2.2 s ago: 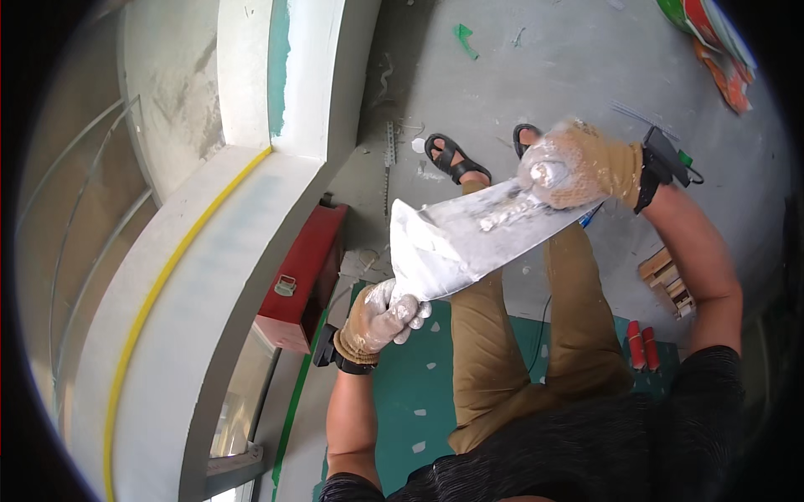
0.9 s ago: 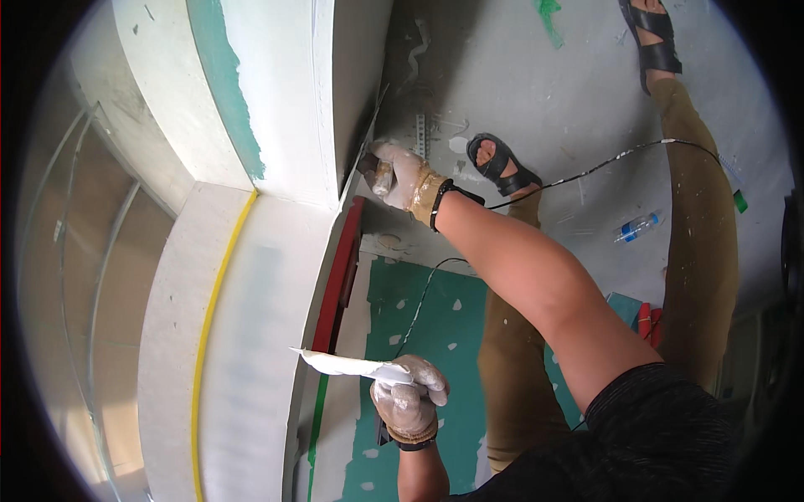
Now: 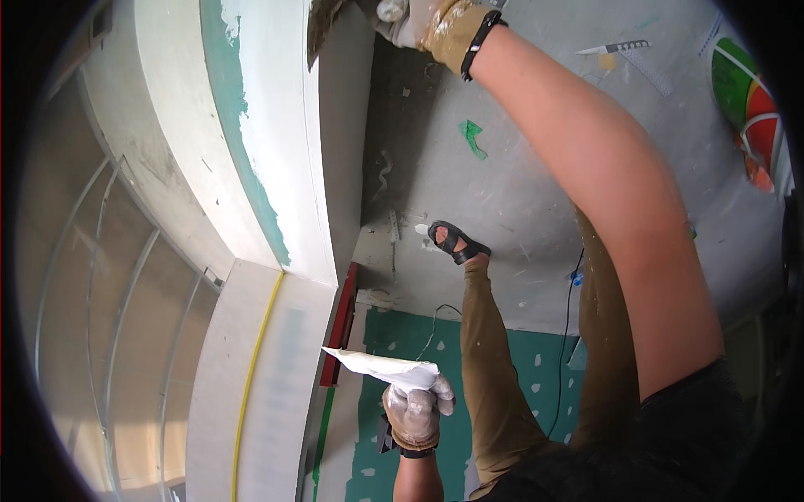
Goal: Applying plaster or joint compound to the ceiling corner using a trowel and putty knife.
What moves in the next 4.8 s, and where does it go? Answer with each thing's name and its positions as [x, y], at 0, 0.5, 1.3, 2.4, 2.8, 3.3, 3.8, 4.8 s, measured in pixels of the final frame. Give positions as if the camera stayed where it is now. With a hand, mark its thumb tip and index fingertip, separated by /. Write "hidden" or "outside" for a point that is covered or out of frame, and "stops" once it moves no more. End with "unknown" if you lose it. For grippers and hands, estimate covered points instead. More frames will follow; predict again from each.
rectangular steel plastering trowel: [329, 20] [555, 101] [588, 472] [344, 239] [321, 245] [360, 257] [343, 248] [427, 246]
triangular putty knife: [392, 371] [386, 385] [418, 462] [394, 362] [388, 361] [380, 365] [379, 364] [387, 348]
left hand: [419, 386]/[444, 387] [399, 399]/[422, 400] [430, 473]/[422, 465] [414, 377]/[423, 385] [407, 375]/[418, 384] [396, 378]/[409, 387] [396, 377]/[409, 385] [409, 360]/[419, 364]
right hand: outside outside [612, 474]/[576, 470] [351, 248]/[356, 246] [334, 259]/[338, 248] [370, 252]/[370, 253] [349, 239]/[350, 240] unknown

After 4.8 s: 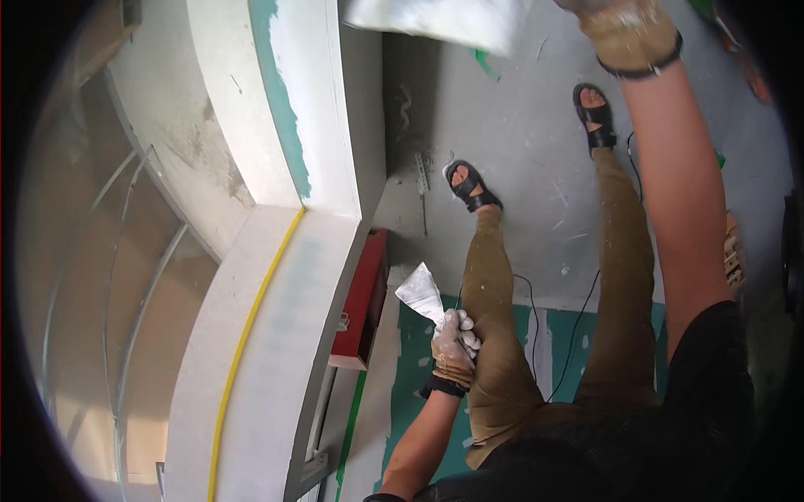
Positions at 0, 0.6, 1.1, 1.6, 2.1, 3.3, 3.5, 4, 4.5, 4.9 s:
triangular putty knife: [425, 299] [617, 457] hidden hidden hidden hidden hidden hidden hidden hidden
left hand: [451, 313]/[462, 318] [558, 495]/[574, 445] unknown

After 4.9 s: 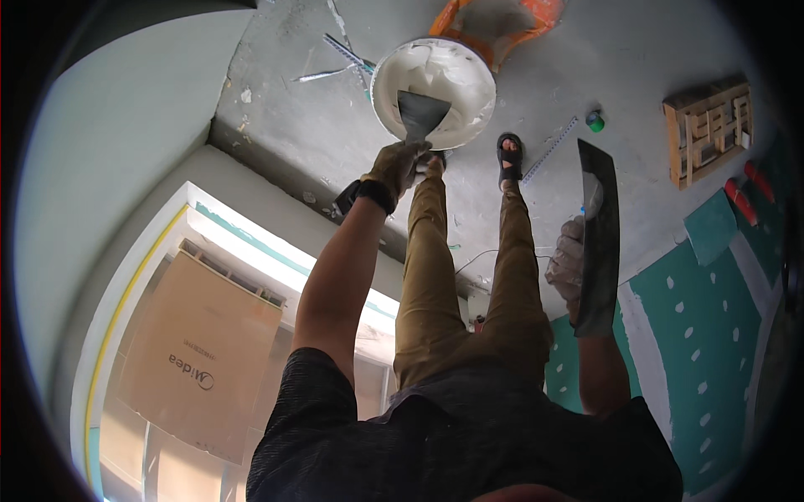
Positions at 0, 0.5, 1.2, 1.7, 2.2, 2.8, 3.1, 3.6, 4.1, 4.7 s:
rectangular steel plastering trowel: [598, 236] [567, 221] [575, 230] [551, 161] [469, 240] [379, 274] [357, 296] [279, 252] [273, 275] [316, 284]
triangular putty knife: [421, 119] [430, 70] [408, 81] [450, 132] [413, 246] [363, 328] [352, 318] [338, 312] [314, 304] [329, 317]
left hand: [423, 144]/[427, 149] [446, 75]/[442, 80] [438, 87]/[436, 95] [473, 176]/[464, 168] [388, 265]/[372, 259] [364, 342]/[371, 336] [364, 340]/[367, 338] [346, 326]/[356, 317] [325, 320]/[334, 316] [337, 332]/[346, 331]
right hand: [593, 226]/[590, 242] [564, 216]/[561, 223] [576, 223]/[565, 230] [558, 157]/[536, 159] [456, 248]/[447, 229] [348, 274]/[368, 269] [324, 294]/[340, 286] [257, 252]/[274, 247] [282, 284]/[279, 274] [296, 274]/[286, 266]

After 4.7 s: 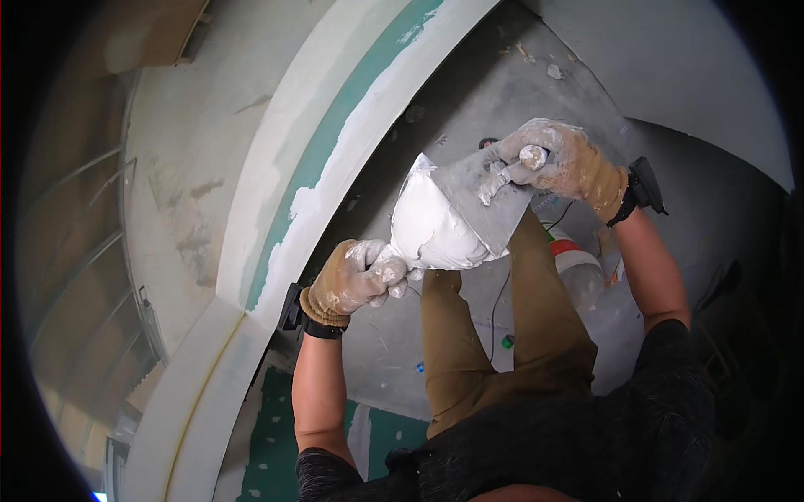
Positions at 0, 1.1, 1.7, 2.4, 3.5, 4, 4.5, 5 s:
rectangular steel plastering trowel: [484, 201] [572, 117] [508, 116] [534, 12] [517, 28] [464, 68] [424, 113] [383, 174]
triangular putty knife: [427, 236] [429, 73] [452, 77] [469, 257] [491, 256] [489, 263] [489, 271] [487, 274]
left hand: [404, 264]/[405, 277] [456, 107]/[456, 113] [418, 115]/[410, 69] [478, 282]/[471, 272] [513, 284]/[506, 272] [510, 288]/[506, 277] [512, 294]/[508, 282] [508, 296]/[507, 285]
right hand: [516, 175]/[511, 143] [581, 111]/[553, 115] [539, 96]/[503, 93] outside [506, 17]/[510, 14] [455, 56]/[461, 50] [418, 110]/[422, 103] [372, 165]/[382, 167]

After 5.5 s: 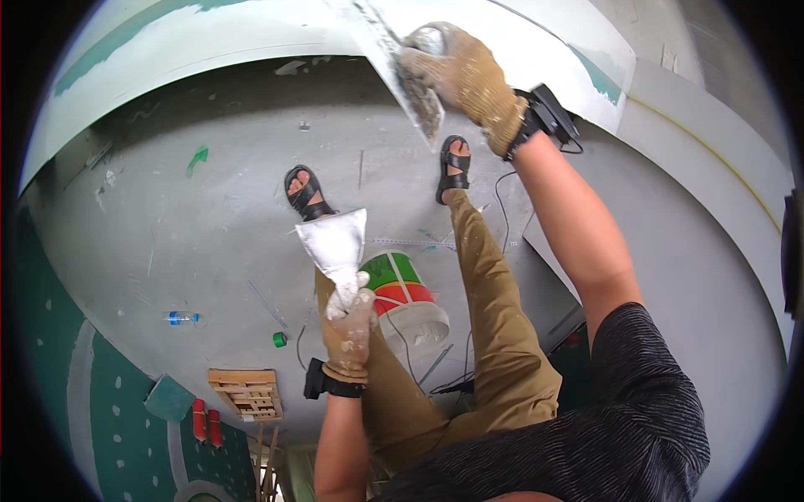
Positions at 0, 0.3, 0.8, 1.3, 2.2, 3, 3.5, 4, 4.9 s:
rectangular steel plastering trowel: [396, 65] [560, 92] [634, 144] [586, 175] [612, 146] [595, 101] [586, 99] [589, 121] [594, 109]
triangular putty knife: [337, 251] [348, 235] [536, 159] [568, 143] [587, 103] [563, 100] [557, 117] [563, 119] [554, 127]
left hand: [367, 292]/[364, 277] [377, 278]/[373, 269] [530, 193]/[526, 205] [557, 175]/[544, 168] [583, 146]/[570, 147] [565, 145]/[554, 147] [561, 162]/[552, 164] [567, 166]/[558, 169] [562, 172]/[552, 174]
right hand: [402, 54]/[416, 45] [564, 109]/[570, 104] [622, 143]/[614, 126] [606, 178]/[609, 163] [611, 186]/[622, 172] [597, 100]/[601, 100] [595, 97]/[598, 97] [592, 132]/[592, 135] [610, 102]/[609, 103]

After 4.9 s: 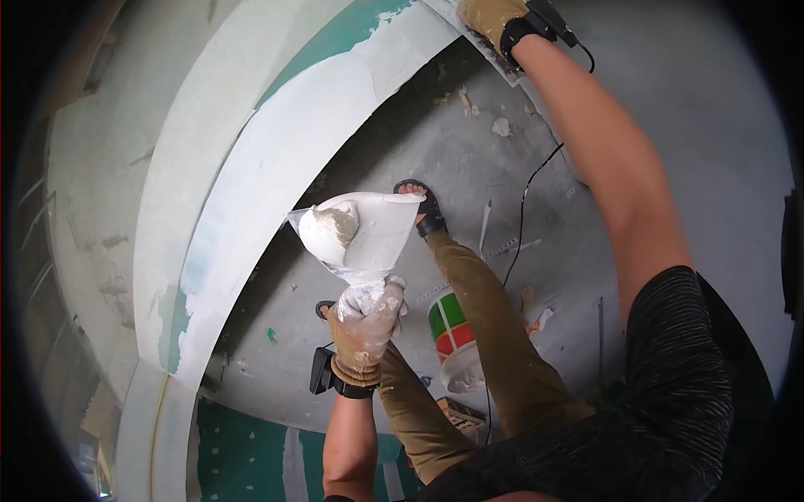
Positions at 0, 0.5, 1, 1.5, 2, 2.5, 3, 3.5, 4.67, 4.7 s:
rectangular steel plastering trowel: [475, 28] [494, 53] [507, 110] [453, 215] [447, 292] [456, 68] [427, 82] [472, 37] [400, 87] [396, 90]
triangular putty knife: [361, 241] [362, 245] [358, 251] [341, 201] [315, 279] [377, 380] [372, 381] [368, 382] [358, 394] [358, 395]
left hand: [397, 287]/[399, 287] [397, 292]/[399, 290] [395, 299]/[397, 299] [361, 254]/[349, 239] [274, 308]/[268, 283] [398, 400]/[402, 398] [397, 398]/[401, 396] [394, 400]/[399, 397] [383, 411]/[391, 408] [383, 411]/[391, 408]
right hand: outside [501, 52]/[510, 46] [509, 103]/[521, 86] [475, 190]/[435, 187] [414, 280]/[377, 263] [463, 52]/[453, 36] [442, 81]/[446, 63] [491, 29]/[483, 18] [411, 87]/[398, 72] [411, 92]/[400, 76]

